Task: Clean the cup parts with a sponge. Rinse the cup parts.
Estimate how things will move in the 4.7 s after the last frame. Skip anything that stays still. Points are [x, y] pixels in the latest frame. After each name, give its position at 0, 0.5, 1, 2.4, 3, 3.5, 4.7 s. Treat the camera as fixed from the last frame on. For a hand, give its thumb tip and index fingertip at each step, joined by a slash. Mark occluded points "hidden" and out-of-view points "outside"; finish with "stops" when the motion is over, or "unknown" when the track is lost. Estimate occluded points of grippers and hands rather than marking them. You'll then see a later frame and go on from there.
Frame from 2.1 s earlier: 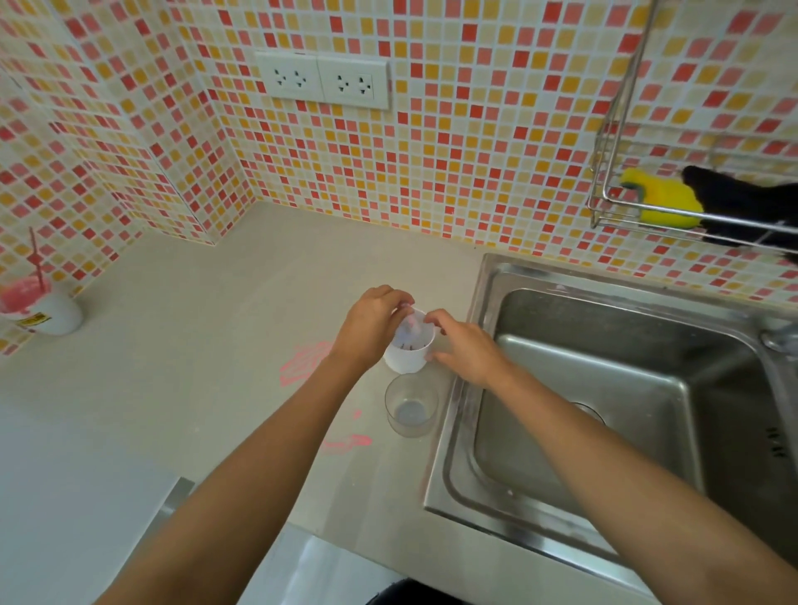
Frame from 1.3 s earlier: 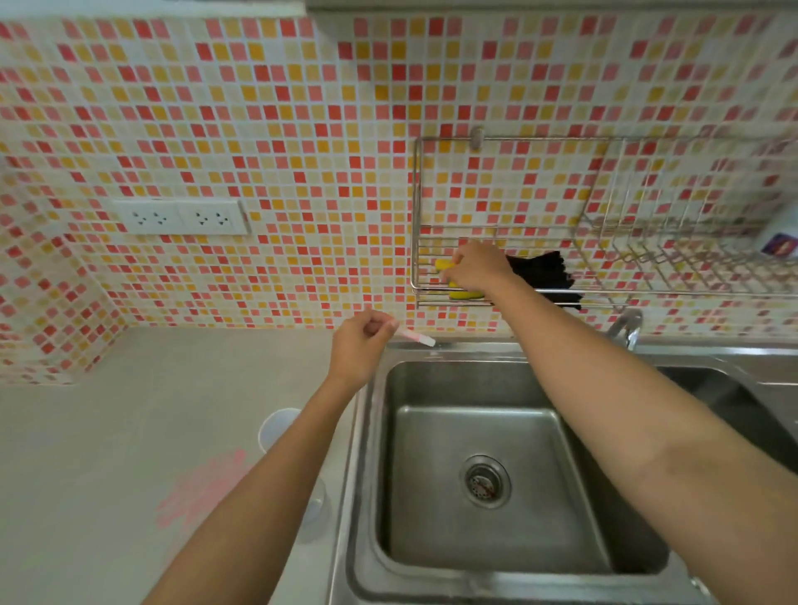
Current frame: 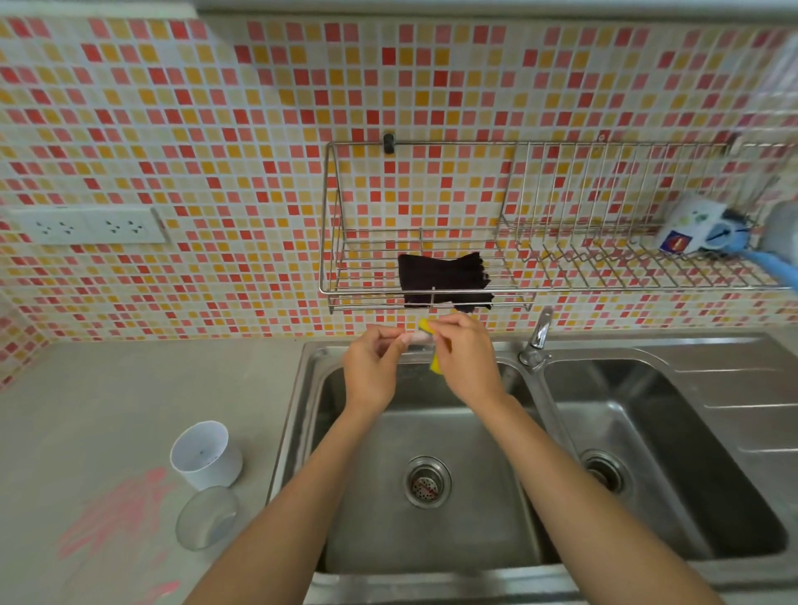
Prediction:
small white stick: [414, 337] [417, 342] [423, 342] [453, 362] [488, 384] [527, 391] [480, 389]
yellow and green sponge: [431, 346] [434, 350] [441, 348] [482, 370] [501, 399] [543, 389] [522, 411]
left hand: [408, 335]/[406, 332] [411, 334]/[414, 344] [417, 342]/[414, 340] [441, 368]/[438, 366] [474, 376]/[479, 389] [520, 383]/[517, 375] [471, 380]/[468, 369]
right hand: [435, 335]/[426, 319] [432, 357]/[426, 331] [446, 350]/[437, 325] [476, 365]/[470, 345] [505, 397]/[499, 374] [540, 376]/[542, 357] [511, 386]/[508, 384]

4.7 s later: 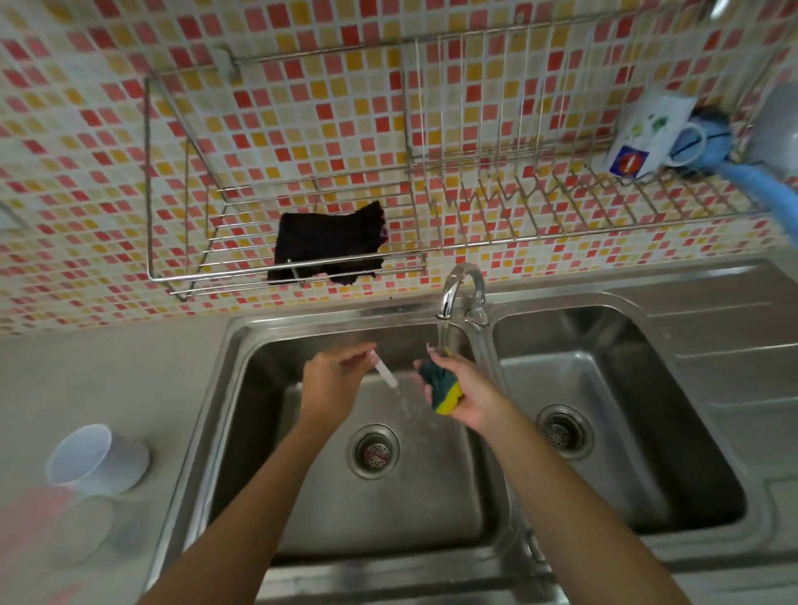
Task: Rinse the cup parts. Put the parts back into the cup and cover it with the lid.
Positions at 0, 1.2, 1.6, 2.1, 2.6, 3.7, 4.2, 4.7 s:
white plastic cup-shaped lid: [97, 460] [97, 460] [97, 460] [97, 460] [97, 460] [86, 461] [147, 478] [42, 490]
clear plastic cup: [90, 530] [90, 530] [90, 530] [90, 530] [90, 530] [90, 530] [84, 538] [85, 500]
small white stick: [383, 369] [339, 392] [342, 424] [248, 388] [68, 406] [73, 451] hidden hidden
yellow and green sponge: [440, 387] [482, 344] [458, 404] [246, 267] [235, 256] [248, 253] stops
left hand: [371, 359]/[371, 347] [333, 395]/[331, 387] [339, 421]/[339, 416] [241, 382]/[243, 379] [69, 405]/[77, 396] [62, 453]/[82, 436] [81, 574]/[80, 503] [116, 511]/[105, 461]
right hand: [428, 358]/[427, 356] [482, 327]/[470, 332] [451, 401]/[449, 411] [217, 253]/[230, 235] [206, 238]/[218, 229] [80, 501]/[95, 432] [173, 495]/[146, 447] [46, 520]/[38, 451]

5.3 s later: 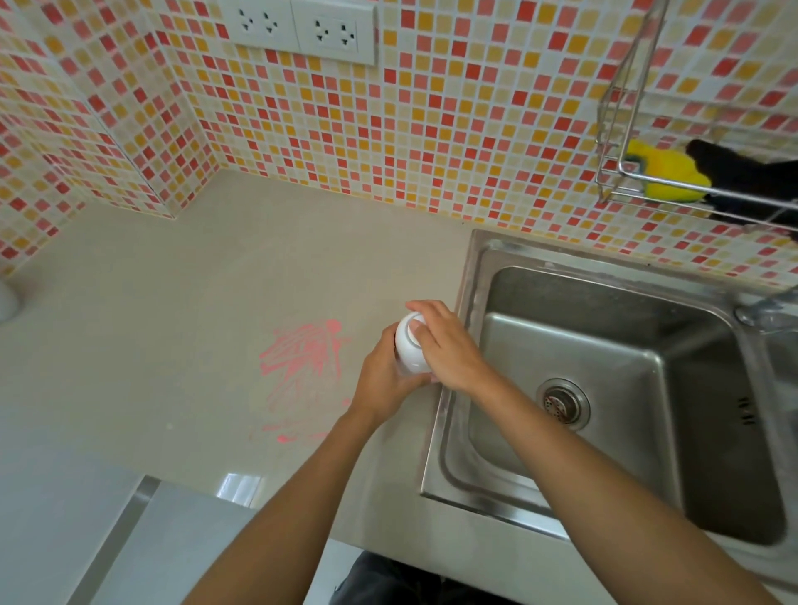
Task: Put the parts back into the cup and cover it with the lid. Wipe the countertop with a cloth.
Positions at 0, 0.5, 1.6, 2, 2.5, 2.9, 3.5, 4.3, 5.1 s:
white plastic cup-shaped lid: [413, 343] [422, 350] [445, 347] [445, 347] [445, 347] [424, 344] [274, 285] [177, 285] [163, 277]
clear plastic cup: [405, 369] hidden hidden hidden hidden hidden [259, 314] [164, 318] [152, 310]
black cloth: [746, 185] [746, 185] [738, 190] [722, 167] [765, 194] [485, 372] [361, 365] [387, 343] [284, 396]
left hand: [442, 374]/[412, 325] [425, 385]/[390, 318] [729, 221]/[698, 139] [723, 221]/[697, 141] [480, 361]/[421, 282] [437, 387]/[417, 323] [302, 319]/[267, 264] [209, 316]/[172, 269] [196, 307]/[155, 262]
right hand: [420, 320]/[408, 302] [428, 308]/[433, 283] [687, 176]/[712, 172] [766, 180]/[757, 169] outside [497, 384]/[488, 361] [332, 373]/[330, 347] [341, 331]/[353, 306] [229, 392]/[244, 357]

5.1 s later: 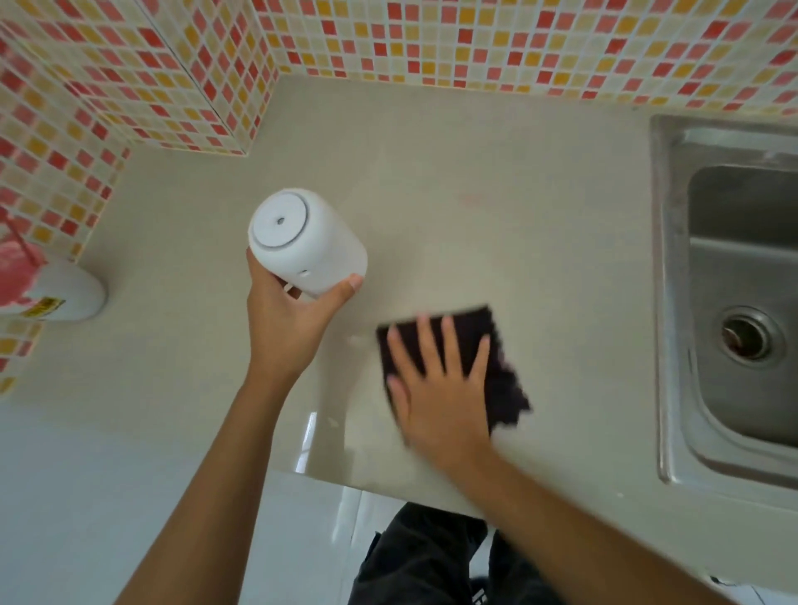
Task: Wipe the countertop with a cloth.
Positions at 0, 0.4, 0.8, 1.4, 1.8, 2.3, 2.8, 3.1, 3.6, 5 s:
white plastic cup-shaped lid: [305, 242] [324, 249] [341, 219] [337, 185] [349, 136] [386, 169] [397, 162] [403, 154] [466, 201] [500, 219]
clear plastic cup: [302, 291] [320, 298] [335, 269] [326, 234] [340, 188] [374, 214] [384, 211] [395, 203] [451, 241] hidden
black cloth: [450, 371] [480, 204] [449, 374] [492, 216] [442, 297] [517, 334] [503, 201] [488, 380] [608, 200] [614, 396]
left hand: [355, 279]/[283, 222] [377, 283]/[306, 224] [393, 256]/[323, 193] [383, 227]/[312, 158] [396, 180]/[324, 111] [426, 209]/[364, 145] [441, 207]/[373, 135] [449, 193]/[381, 131] [504, 241]/[443, 176] [603, 326]/[597, 312]
right hand: [394, 376]/[399, 330] [434, 202]/[439, 172] [397, 395]/[393, 346] [445, 216]/[449, 182] [400, 320]/[387, 285] [464, 344]/[464, 298] [455, 194]/[467, 164] [439, 404]/[433, 355] [562, 186]/[579, 158] [678, 341]/[670, 345]

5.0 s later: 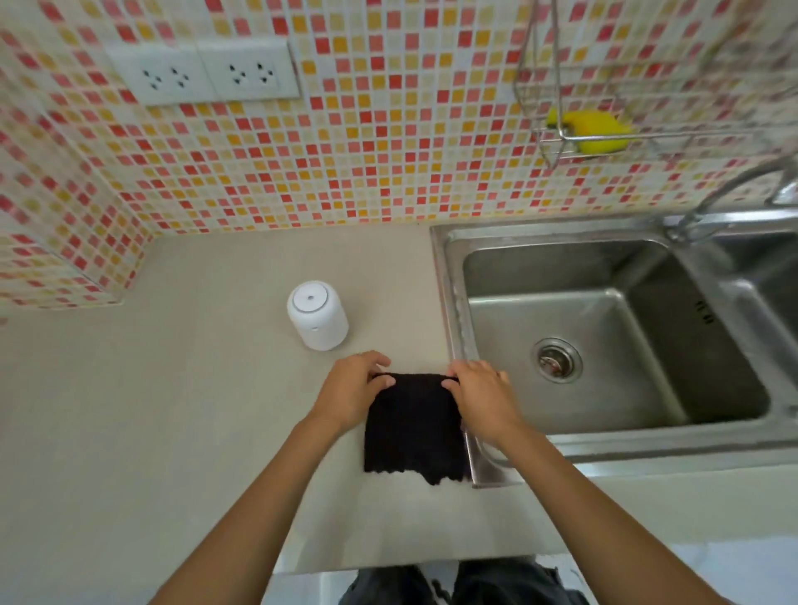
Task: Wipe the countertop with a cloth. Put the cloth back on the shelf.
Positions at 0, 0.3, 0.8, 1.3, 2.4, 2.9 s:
yellow and green sponge: [592, 130] [592, 130] [592, 130] [592, 130] [596, 121] [622, 103]
black cloth: [415, 427] [526, 308] [794, 90] [684, 114] [677, 121] [690, 112]
left hand: [390, 376]/[390, 367] [494, 290]/[493, 290] [762, 31]/[744, 39] [648, 79]/[634, 72] [621, 114]/[582, 94] [647, 140]/[620, 111]
right hand: [445, 374]/[447, 379] [564, 282]/[562, 284] outside [710, 65]/[709, 58] [690, 109]/[669, 111] [746, 105]/[716, 113]

